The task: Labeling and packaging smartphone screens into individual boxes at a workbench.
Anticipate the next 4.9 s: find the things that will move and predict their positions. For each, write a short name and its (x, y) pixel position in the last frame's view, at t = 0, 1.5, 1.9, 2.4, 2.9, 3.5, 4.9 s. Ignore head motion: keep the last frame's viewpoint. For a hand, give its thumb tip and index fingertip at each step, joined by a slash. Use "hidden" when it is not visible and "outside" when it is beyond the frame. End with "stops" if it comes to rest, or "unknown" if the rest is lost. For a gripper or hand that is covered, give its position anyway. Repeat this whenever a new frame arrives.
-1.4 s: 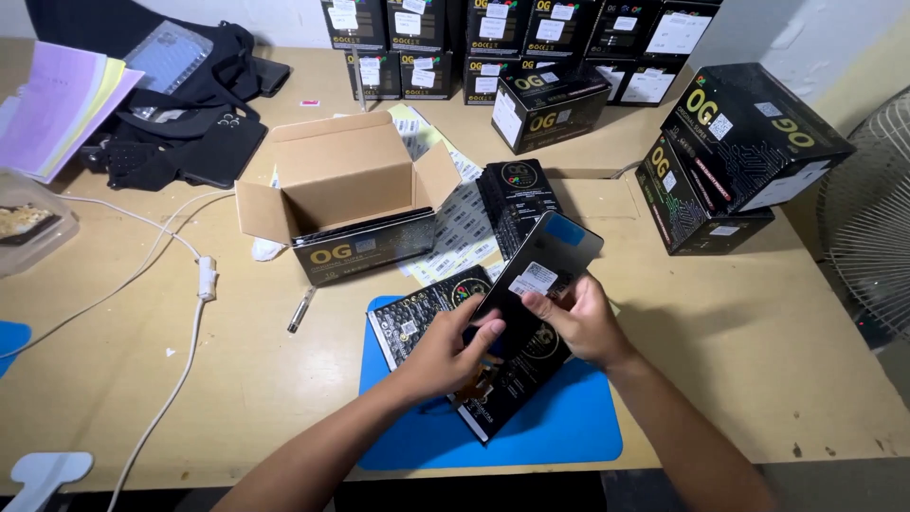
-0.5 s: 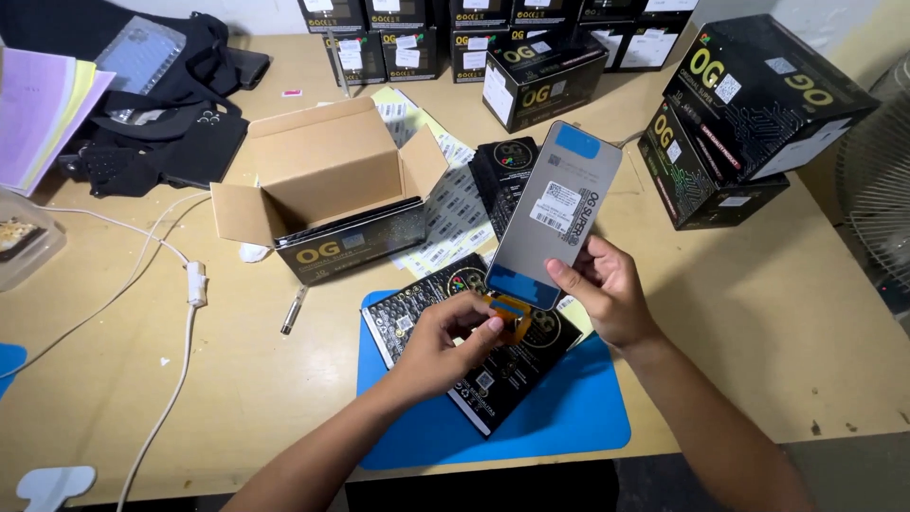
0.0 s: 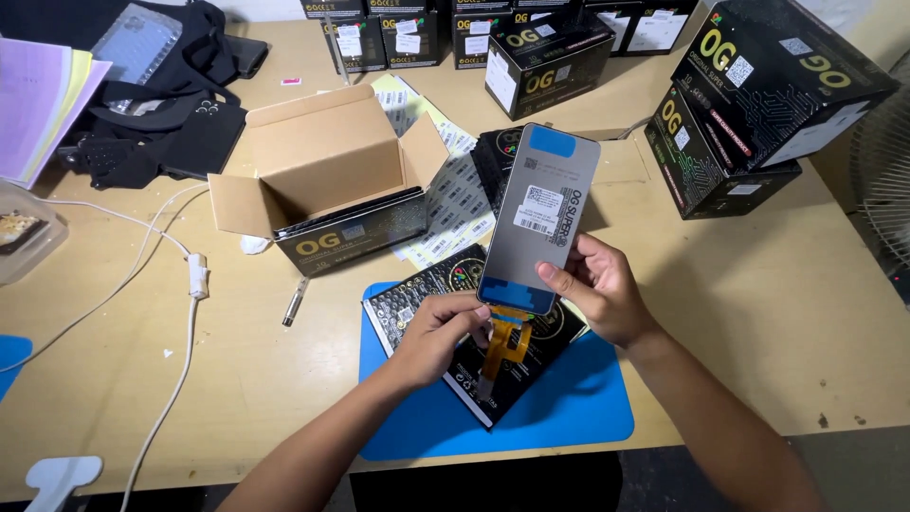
phone screen with orange flex cable: (539, 219) (588, 182) (589, 180) (489, 261) (485, 279) (472, 221) (455, 194)
left hand: (486, 309)/(499, 329) (518, 419)/(536, 379) (519, 397)/(531, 370) (492, 321)/(514, 312) (492, 321)/(497, 312) (425, 243)/(418, 219) (419, 259)/(406, 235)
right hand: (534, 264)/(533, 252) (589, 228)/(583, 199) (584, 229)/(582, 200) (516, 265)/(507, 287) (491, 288)/(499, 282) (550, 239)/(544, 228) (546, 288)/(544, 284)

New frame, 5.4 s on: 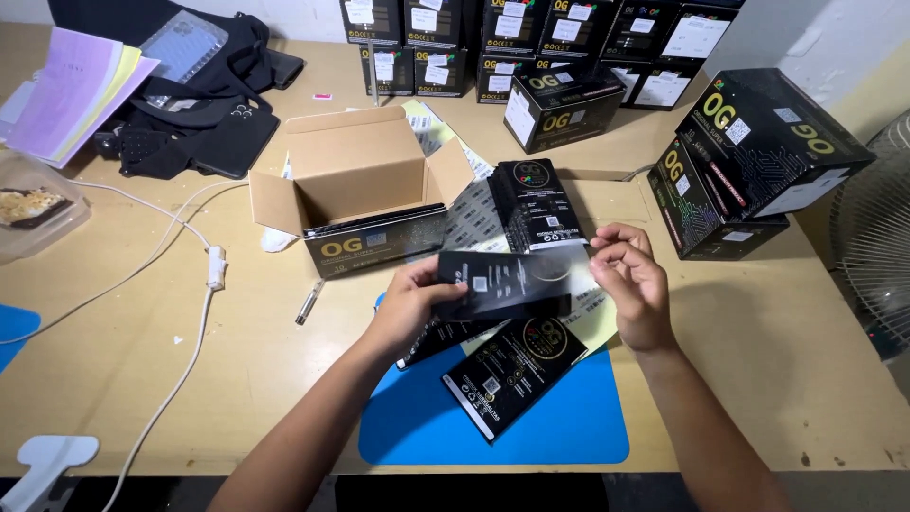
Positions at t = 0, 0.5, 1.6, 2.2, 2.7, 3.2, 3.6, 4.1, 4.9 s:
phone screen with orange flex cable: (503, 286) (523, 309) (497, 254) (509, 263) (538, 275) (582, 235) (626, 263) (583, 380) (581, 389)
black printed bubble sleeve: (444, 330) (444, 330) (444, 330) (444, 330) (444, 330) (458, 302) (470, 266) (431, 293) (421, 274)
left hand: (469, 284)/(471, 271) (458, 273)/(461, 297) (450, 264)/(472, 262) (476, 291)/(489, 261) (479, 287)/(501, 267) (490, 342)/(460, 259) (484, 296)/(463, 235) (464, 290)/(439, 315) (450, 273)/(429, 298)
right hand: (595, 263)/(594, 273) (617, 256)/(611, 264) (535, 301)/(526, 293) (547, 281)/(542, 247) (594, 238)/(569, 236) (626, 219)/(641, 201) (669, 286)/(738, 267) (589, 417)/(662, 418) (613, 419)/(622, 388)

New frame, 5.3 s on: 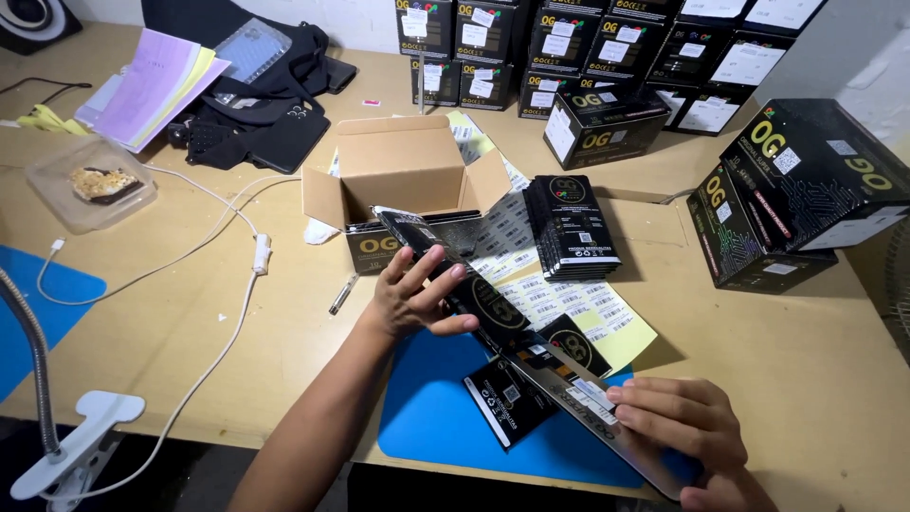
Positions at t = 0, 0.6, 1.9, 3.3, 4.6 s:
phone screen with orange flex cable: (594, 412) (585, 412) (581, 381) hidden hidden
black printed bubble sleeve: (458, 279) (460, 282) (489, 313) (424, 212) hidden
left hand: (479, 304)/(469, 320) (487, 292)/(469, 316) (504, 321)/(483, 296) (429, 214)/(417, 196) (511, 325)/(537, 269)
right hand: (620, 440)/(627, 411) (602, 435)/(613, 420) (587, 406)/(655, 434) (612, 250)/(629, 231) (559, 321)/(558, 316)

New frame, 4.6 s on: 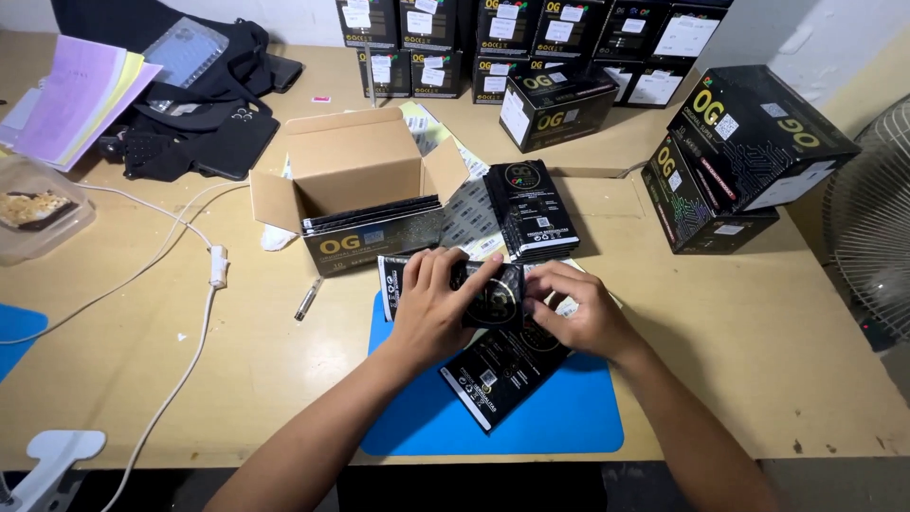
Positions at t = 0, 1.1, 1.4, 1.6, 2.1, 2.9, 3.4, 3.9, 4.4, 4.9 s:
phone screen with orange flex cable: hidden (535, 290) (498, 237) (515, 230) (508, 244) (569, 199) (543, 215) (537, 219) (560, 201) (550, 208)
black printed bubble sleeve: (452, 292) (431, 289) stops
left hand: (481, 312)/(499, 255) (496, 319)/(504, 313) (488, 293)/(480, 262) (507, 326)/(508, 303) (485, 307)/(504, 339) (513, 318)/(516, 304) (523, 359)/(527, 352) (524, 396)/(530, 356) (502, 313)/(488, 330) (506, 331)/(527, 317)
right hand: (525, 304)/(524, 299) (593, 251)/(575, 247) (513, 306)/(514, 314) (522, 302)/(520, 311) (541, 287)/(521, 287) (553, 275)/(557, 297) (557, 260)/(544, 265) (554, 264)/(539, 262) (554, 262)/(546, 280) (543, 275)/(539, 297)

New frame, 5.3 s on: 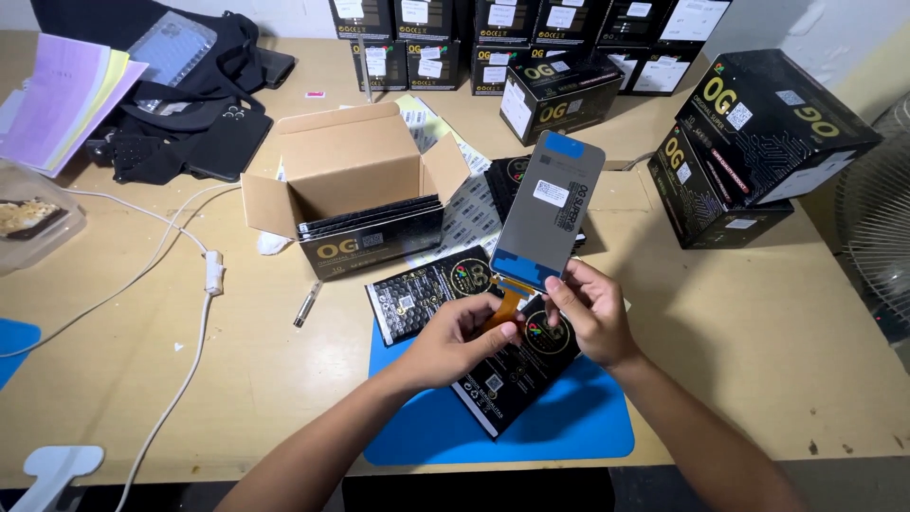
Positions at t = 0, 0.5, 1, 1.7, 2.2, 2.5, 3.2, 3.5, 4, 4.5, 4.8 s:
phone screen with orange flex cable: (549, 210) (541, 214) (539, 219) (538, 222) (543, 218) (542, 218) (533, 220) (517, 233) (504, 261) (504, 250) (499, 256)
left hand: (520, 326)/(528, 323) (521, 323)/(524, 328) (514, 330)/(529, 324) (526, 327)/(514, 333) (524, 326)/(508, 336) (520, 328)/(504, 345) (485, 300)/(515, 335) (511, 326)/(513, 271) (494, 308)/(507, 283) (494, 306)/(503, 290) (493, 305)/(498, 280)
right hand: (549, 277)/(541, 297) (547, 280)/(539, 301) (547, 278)/(540, 301) (541, 287)/(539, 307) (540, 286)/(542, 307) (539, 286)/(541, 307) (535, 281)/(532, 303) (528, 284)/(521, 305) (530, 288)/(519, 324) (523, 297)/(515, 320) (524, 295)/(512, 315)

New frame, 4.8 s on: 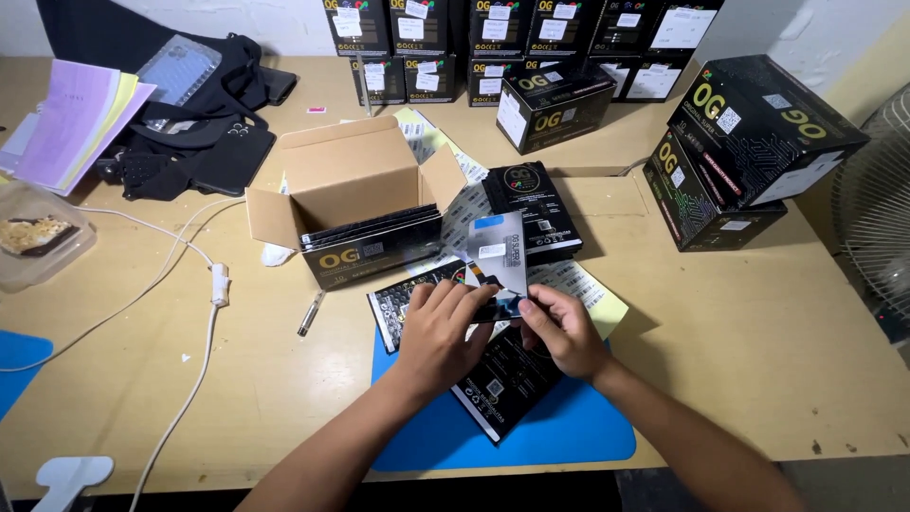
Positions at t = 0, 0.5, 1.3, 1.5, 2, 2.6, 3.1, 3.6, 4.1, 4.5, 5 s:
phone screen with orange flex cable: (496, 265) (499, 261) (501, 282) (478, 255) (502, 256) (491, 239) (496, 237) (492, 233) (516, 311) (515, 308) (509, 270)
left hand: (491, 313)/(496, 288) (490, 324)/(503, 303) (462, 297)/(479, 282) (418, 259)/(424, 247) (470, 296)/(457, 229) (461, 289)/(458, 259) (465, 299)/(461, 259) (459, 298)/(456, 257) (476, 303)/(496, 288) (460, 273)/(481, 290) (456, 268)/(474, 269)
right hand: (521, 302)/(511, 323) (512, 309)/(506, 324) (523, 312)/(521, 274) (538, 280)/(547, 238) (577, 250)/(578, 251) (554, 373)/(560, 372) (546, 336)/(547, 337) (560, 338)/(562, 333) (602, 252)/(599, 263) (604, 251)/(595, 252) (587, 251)/(586, 256)

